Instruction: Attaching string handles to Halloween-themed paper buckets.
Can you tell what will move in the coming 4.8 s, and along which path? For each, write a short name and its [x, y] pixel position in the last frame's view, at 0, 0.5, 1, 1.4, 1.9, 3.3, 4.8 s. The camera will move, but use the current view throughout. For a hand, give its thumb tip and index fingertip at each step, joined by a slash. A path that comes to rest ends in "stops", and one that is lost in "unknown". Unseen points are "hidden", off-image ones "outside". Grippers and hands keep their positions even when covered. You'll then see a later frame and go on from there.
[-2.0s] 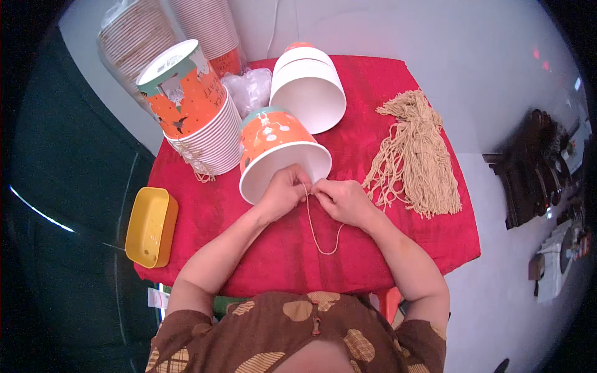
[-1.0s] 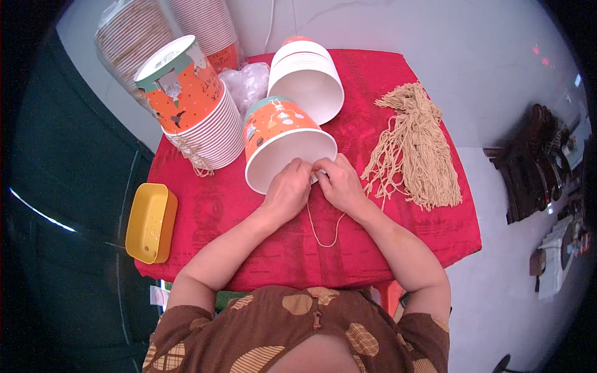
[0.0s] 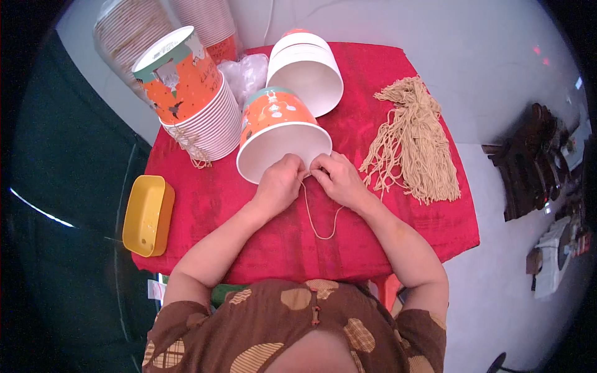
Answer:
tan twine string: [325, 239] [327, 234] [328, 232] [328, 228] [327, 228] [326, 217] [330, 225]
right hand: [315, 172]/[317, 167] [320, 183]/[318, 180] [322, 179]/[322, 177] [322, 178]/[322, 177] [321, 178]/[321, 175] [334, 157]/[340, 155] [313, 167]/[315, 168]

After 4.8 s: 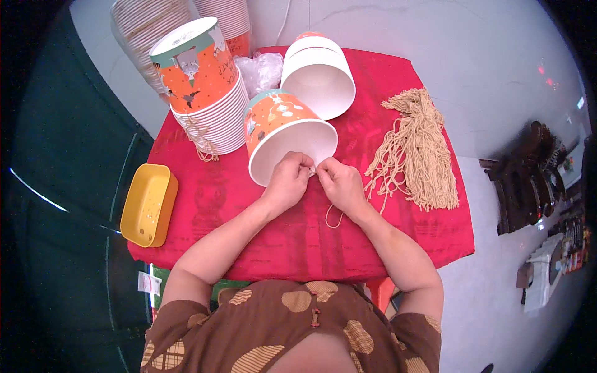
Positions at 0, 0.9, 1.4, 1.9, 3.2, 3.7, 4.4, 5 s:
orange Halloween paper bucket: [288, 135] [284, 137] [286, 137] [288, 136] [282, 137] [288, 136] [310, 130] [275, 109]
tan twine string: [332, 226] [331, 224] [332, 227] [331, 227] [330, 228] [331, 225] [340, 210] [340, 157]
left hand: [305, 168]/[308, 166] [306, 174]/[304, 173] [306, 174]/[304, 173] [306, 174]/[304, 175] [302, 171]/[298, 170] [312, 174]/[309, 171] [295, 181]/[262, 186] [261, 146]/[270, 161]
right hand: [320, 169]/[321, 169] [316, 173]/[319, 172] [316, 175]/[317, 173] [317, 173]/[316, 173] [327, 186]/[326, 186] [327, 154]/[331, 161] [360, 142]/[365, 149] [332, 159]/[338, 151]

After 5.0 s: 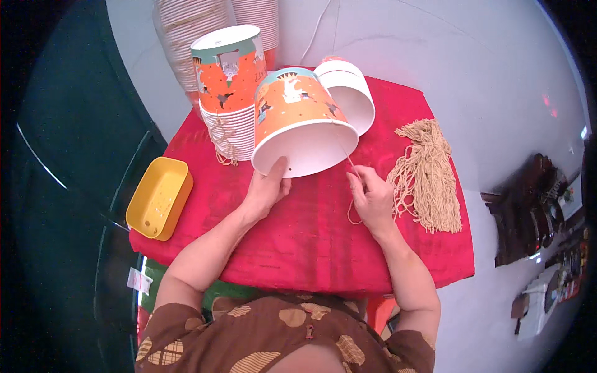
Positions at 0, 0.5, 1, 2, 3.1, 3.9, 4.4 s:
orange Halloween paper bucket: [299, 123] [321, 138] [294, 132] [300, 137] [286, 138] [306, 147] [307, 148]
tan twine string: [355, 174] [337, 182] [312, 181] [312, 209] [312, 213] [308, 224] [307, 224]
left hand: [282, 156]/[288, 172] [305, 178]/[307, 189] [300, 179]/[309, 184] [306, 188]/[317, 199] [299, 181]/[309, 205] [296, 189]/[285, 212] [296, 189]/[283, 213]
right hand: [348, 176]/[354, 169] [340, 181]/[342, 198] [331, 196]/[330, 189] [369, 168]/[363, 159] [354, 176]/[350, 178] [330, 206]/[329, 205] [329, 208]/[329, 208]

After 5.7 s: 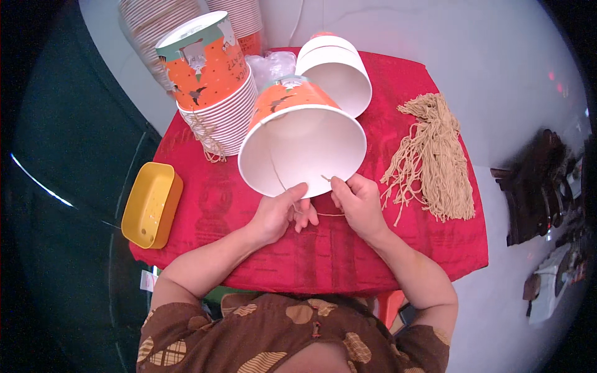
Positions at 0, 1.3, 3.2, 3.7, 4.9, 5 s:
orange Halloween paper bucket: [300, 137] [280, 161] [289, 158] [287, 158] stops
tan twine string: [300, 209] [305, 227] [320, 228] [319, 200] [312, 210] [311, 210]
left hand: [302, 184]/[306, 204] [311, 195]/[309, 185] [317, 205]/[318, 201] [317, 202]/[317, 201] [316, 198]/[312, 198] [316, 199]/[311, 199]
right hand: [333, 179]/[330, 190] [325, 190]/[323, 197] [330, 209]/[333, 217] [334, 193]/[335, 195] [326, 205]/[329, 205] [326, 207]/[328, 207]

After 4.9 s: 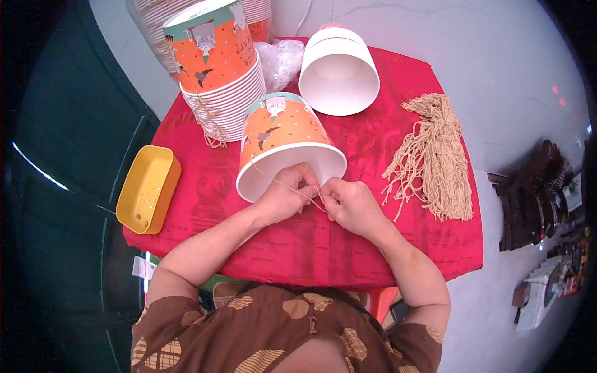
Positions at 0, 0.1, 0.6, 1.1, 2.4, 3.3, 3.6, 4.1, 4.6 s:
tan twine string: [312, 200] [311, 201] [318, 196] [299, 226] [302, 226] [299, 226] [296, 227] [296, 217] [283, 211]
left hand: [316, 189]/[312, 188] [316, 190]/[312, 189] [317, 193]/[313, 191] [316, 194]/[314, 192] [311, 187]/[314, 179] [316, 186]/[313, 180] [314, 186]/[311, 183] [302, 178]/[303, 177] [307, 183]/[301, 186]
right hand: [326, 196]/[329, 197] [326, 199]/[328, 199] [331, 185]/[343, 194] [332, 220]/[334, 219] [328, 181]/[327, 174] [327, 186]/[323, 180] [328, 186]/[329, 183] [328, 195]/[330, 191] [335, 191]/[330, 185]

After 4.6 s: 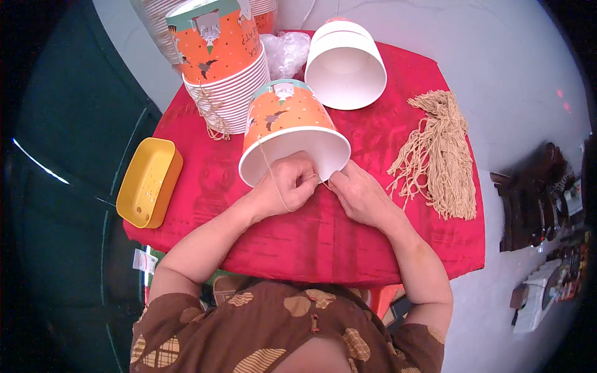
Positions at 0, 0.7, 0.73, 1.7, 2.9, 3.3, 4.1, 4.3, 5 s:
orange Halloween paper bucket: [292, 133] [281, 141] stops
tan twine string: [286, 205] [302, 206] [302, 206] [304, 205] [317, 179] [316, 187] [323, 199] [325, 183] [317, 188]
right hand: [339, 186]/[335, 180] [331, 185]/[326, 175] [331, 185]/[327, 176] [328, 199]/[332, 187] [337, 192]/[342, 186] [336, 194]/[338, 191] [346, 194]/[343, 190] [358, 173]/[354, 174] [332, 181]/[337, 169]

